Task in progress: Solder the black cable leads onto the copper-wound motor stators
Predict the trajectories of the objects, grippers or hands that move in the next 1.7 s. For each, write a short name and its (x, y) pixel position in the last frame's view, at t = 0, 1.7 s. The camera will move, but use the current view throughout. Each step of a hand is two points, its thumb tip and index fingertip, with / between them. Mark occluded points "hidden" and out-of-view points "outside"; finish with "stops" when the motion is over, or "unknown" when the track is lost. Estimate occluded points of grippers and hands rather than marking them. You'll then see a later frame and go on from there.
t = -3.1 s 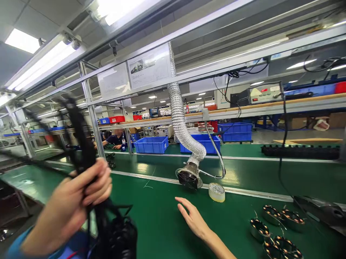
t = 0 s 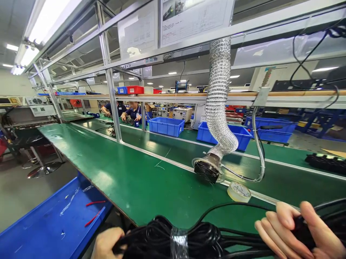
bundle of black cables: (181, 241) (165, 204)
right hand: (296, 203)/(291, 229) (222, 199)/(208, 196)

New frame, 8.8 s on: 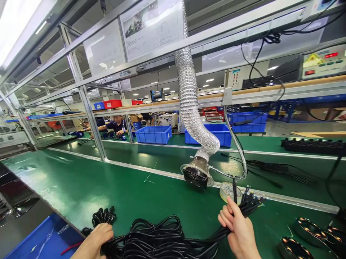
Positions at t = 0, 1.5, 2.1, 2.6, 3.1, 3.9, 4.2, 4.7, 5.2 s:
bundle of black cables: (159, 241) (146, 216) (145, 221) (149, 219) (157, 227) (150, 221) (144, 217) (141, 216) (138, 217)
right hand: (224, 196)/(234, 217) (210, 203)/(214, 224) (212, 206)/(214, 227) (213, 207)/(212, 224) (209, 231)/(214, 234) (212, 239)/(209, 243) unknown

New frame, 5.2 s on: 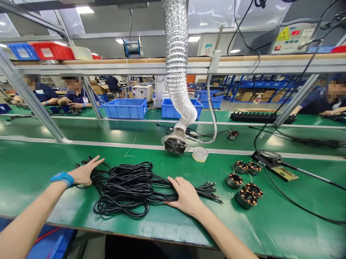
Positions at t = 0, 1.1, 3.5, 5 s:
bundle of black cables: (127, 189) (117, 188) (117, 185) (117, 185)
soldering iron: (298, 170) (298, 170) (270, 219) (197, 183)
copper-wound motor stator: (246, 198) (246, 198) (246, 198) (191, 181)
thin solder wire: (132, 146) (132, 146) hidden (177, 148)
left hand: (87, 180)/(104, 163) (116, 177)/(116, 179) unknown
right hand: (166, 204)/(169, 178) (158, 198)/(157, 185) (274, 201)/(272, 190) (196, 185)/(196, 172)

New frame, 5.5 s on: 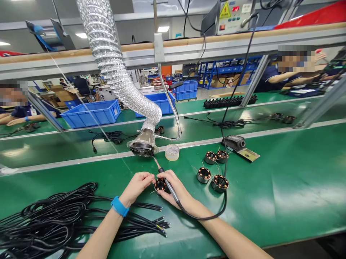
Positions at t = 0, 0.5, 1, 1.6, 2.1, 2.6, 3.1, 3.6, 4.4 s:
soldering iron: (169, 186) (169, 185) (170, 183) (166, 183) (165, 181) (161, 184) (161, 185) (171, 181) (174, 180)
copper-wound motor stator: (161, 185) (160, 185) (160, 182) (155, 184) stops
thin solder wire: (124, 163) (126, 159) (123, 163) (124, 159) (126, 157) (122, 159) (120, 161) (118, 161) (117, 161)
left hand: (155, 176)/(154, 185) (155, 193)/(153, 197) (154, 197)/(154, 197) (150, 187)/(151, 187) (150, 181)/(151, 180) (149, 180)/(149, 182) (149, 184)/(148, 188) (145, 177)/(144, 181) (145, 177)/(143, 180)
right hand: (160, 191)/(157, 177) (160, 191)/(158, 177) (160, 188)/(159, 174) (156, 190)/(156, 174) (153, 179)/(153, 168) (150, 184)/(150, 172) (154, 182)/(150, 173) (161, 176)/(157, 170) (162, 176)/(158, 178)

